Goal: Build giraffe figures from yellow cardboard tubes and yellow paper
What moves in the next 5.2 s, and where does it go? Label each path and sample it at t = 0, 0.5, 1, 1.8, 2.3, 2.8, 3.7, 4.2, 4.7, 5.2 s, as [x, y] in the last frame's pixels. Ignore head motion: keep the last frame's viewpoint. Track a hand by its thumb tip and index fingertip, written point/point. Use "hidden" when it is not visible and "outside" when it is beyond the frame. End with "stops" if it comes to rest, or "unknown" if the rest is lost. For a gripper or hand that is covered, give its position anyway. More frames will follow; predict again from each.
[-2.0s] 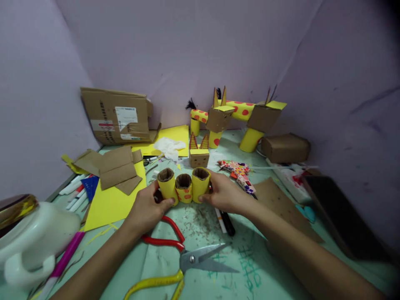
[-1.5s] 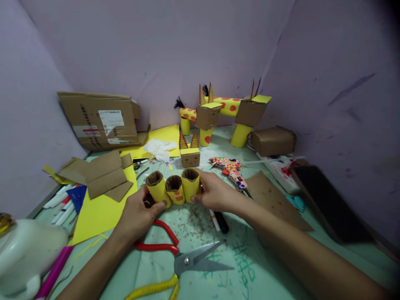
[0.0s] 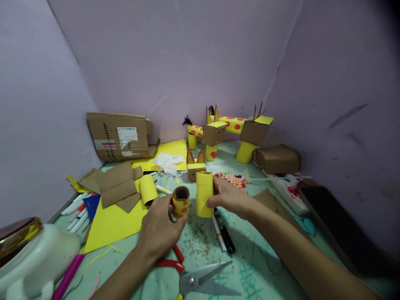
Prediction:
shorter plain yellow cardboard tube: [148, 190] [148, 190] [148, 190] [148, 190] [148, 190] [148, 190] [148, 190] [148, 190] [142, 189] [162, 182]
yellow tube with red spots: [181, 202] [169, 200] [173, 203] [176, 207] [176, 204] [179, 207] [122, 178] [116, 179] [119, 182] [145, 186]
longer plain yellow cardboard tube: [205, 194] [173, 225] stops
left hand: [181, 213]/[177, 198] [162, 212]/[160, 191] [169, 216]/[167, 192] [170, 220]/[170, 196] [169, 218]/[165, 192] [167, 220]/[169, 197] [125, 186]/[127, 182] [121, 188]/[123, 181] [125, 188]/[124, 183] [145, 196]/[147, 182]
right hand: [208, 206]/[194, 188] [192, 215]/[191, 202] [182, 206]/[186, 198] [179, 210]/[180, 208] [178, 210]/[182, 209] [180, 209]/[184, 212] [183, 205]/[187, 203] [173, 195]/[184, 183] [139, 198]/[148, 187] [160, 189]/[160, 176]

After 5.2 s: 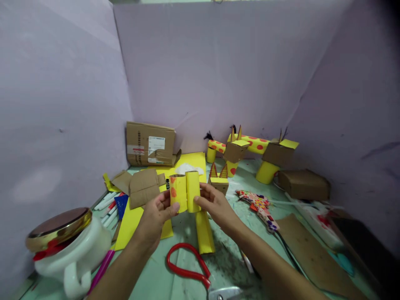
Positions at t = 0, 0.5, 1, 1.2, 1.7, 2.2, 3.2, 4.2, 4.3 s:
shorter plain yellow cardboard tube: [193, 191] [203, 191] [200, 190] [198, 194] [197, 197] [198, 195] [211, 184] [217, 214] [217, 217]
yellow tube with red spots: [179, 193] [186, 201] [183, 197] [181, 198] [181, 196] [182, 200] [176, 191] [176, 207] [176, 208]
left hand: [181, 201]/[178, 189] [188, 215]/[184, 192] [188, 212]/[185, 193] [185, 207]/[185, 193] [184, 202]/[184, 202] [187, 209]/[183, 198] [187, 207]/[181, 191] unknown
right hand: [193, 197]/[191, 185] [192, 210]/[197, 188] [191, 211]/[192, 189] [192, 205]/[189, 191] [192, 195]/[189, 200] [191, 202]/[190, 191] [204, 203]/[204, 188] [216, 234]/[215, 216] [222, 236]/[220, 222]

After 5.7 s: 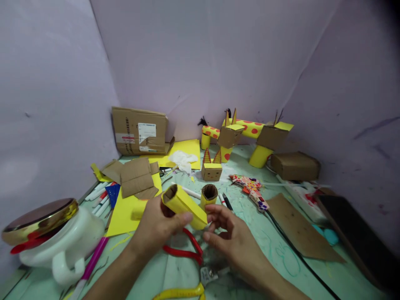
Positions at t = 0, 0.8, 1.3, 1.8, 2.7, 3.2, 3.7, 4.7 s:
longer plain yellow cardboard tube: [185, 208] [205, 212] [190, 213] [180, 215] [192, 215] [193, 218] [204, 221] [198, 200]
left hand: [196, 218]/[189, 210] [186, 199]/[182, 207] [188, 211]/[189, 208] [188, 207]/[192, 210] [187, 202]/[180, 207] [191, 203]/[182, 207] [190, 200]/[187, 205] [190, 206]/[186, 212]
right hand: [202, 236]/[203, 211] [221, 225]/[226, 211] [237, 228]/[239, 229] [231, 234]/[230, 237] [229, 234]/[226, 239] [222, 241]/[225, 236] [221, 245]/[213, 243] [232, 212]/[233, 204]

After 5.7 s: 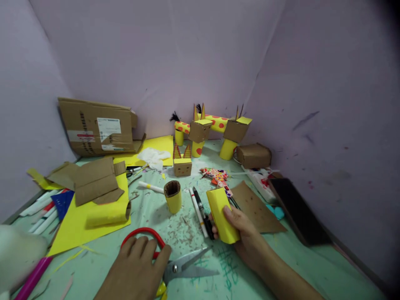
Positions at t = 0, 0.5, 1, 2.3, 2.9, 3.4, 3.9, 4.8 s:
shorter plain yellow cardboard tube: [173, 196] [173, 196] [173, 196] [173, 196] [173, 196] [173, 196] [173, 196] [157, 198]
longer plain yellow cardboard tube: [223, 215] [226, 210] [224, 211] [232, 221] [228, 221] [229, 215] [227, 209] [177, 197]
scissors with red and yellow handles: [169, 270] [167, 266] [164, 261] [167, 230] [166, 232] [168, 232] [160, 278] [156, 279]
right hand: [221, 206]/[214, 210] [225, 197]/[215, 203] [219, 215]/[214, 204] [231, 215]/[217, 216] [225, 218]/[215, 213] [230, 205]/[216, 204] [230, 210]/[222, 197] [174, 208]/[170, 192]

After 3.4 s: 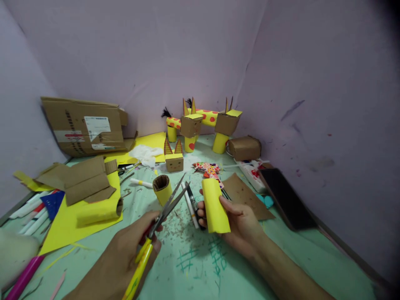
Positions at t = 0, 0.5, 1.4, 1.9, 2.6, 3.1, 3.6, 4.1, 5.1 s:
shorter plain yellow cardboard tube: [162, 189] [162, 189] [148, 194] [148, 193] [148, 194] [147, 197] [143, 195] [138, 195] [132, 192]
longer plain yellow cardboard tube: [216, 206] [214, 200] [168, 192] [167, 192] [166, 191] [165, 194] [162, 198] [160, 198] [155, 193]
scissors with red and yellow handles: [156, 225] [150, 268] [146, 270] stops
left hand: [160, 235]/[166, 222] [126, 287]/[153, 253] [155, 206]/[153, 194] [156, 206]/[155, 196] [155, 204]/[157, 195] [153, 204]/[157, 199] [160, 208]/[156, 192] [160, 213]/[158, 193] [154, 207]/[150, 193]
right hand: [216, 196]/[204, 196] [215, 200]/[210, 189] [165, 203]/[161, 188] [166, 204]/[160, 192] [162, 200]/[159, 189] [161, 201]/[157, 195] [155, 208]/[153, 196] [153, 209]/[151, 199] [187, 198]/[194, 204]

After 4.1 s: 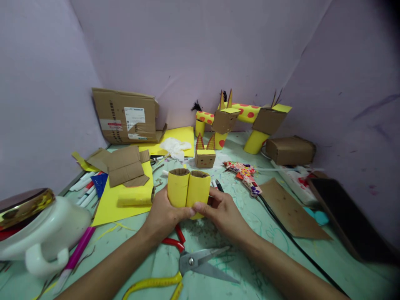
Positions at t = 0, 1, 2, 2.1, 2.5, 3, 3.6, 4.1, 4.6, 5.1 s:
shorter plain yellow cardboard tube: [177, 187] [171, 183] [170, 182] [172, 183] [177, 186] [178, 186] [176, 186] [172, 184] [169, 186] [190, 190]
longer plain yellow cardboard tube: [198, 193] [191, 187] [190, 186] [191, 187] [197, 189] [197, 189] [196, 189] [192, 188] [189, 189] [208, 187]
black pen: [220, 187] [229, 207] [247, 180] [251, 187] [238, 223] [233, 225] [238, 224] [254, 209] [229, 196] hidden
left hand: [200, 209]/[193, 188] [193, 202]/[185, 186] [192, 200]/[187, 184] [193, 202]/[187, 186] [195, 203]/[189, 191] [194, 204]/[189, 192] [194, 204]/[187, 190] [194, 202]/[189, 186] [190, 203]/[189, 185] [202, 208]/[201, 191]
right hand: [192, 204]/[188, 193] [220, 196]/[227, 204] [237, 186]/[227, 176] [234, 185]/[224, 180] [209, 205]/[203, 197] [203, 206]/[198, 197] [209, 208]/[203, 199] [227, 192]/[223, 180] [238, 197]/[216, 182] [202, 197]/[200, 181]

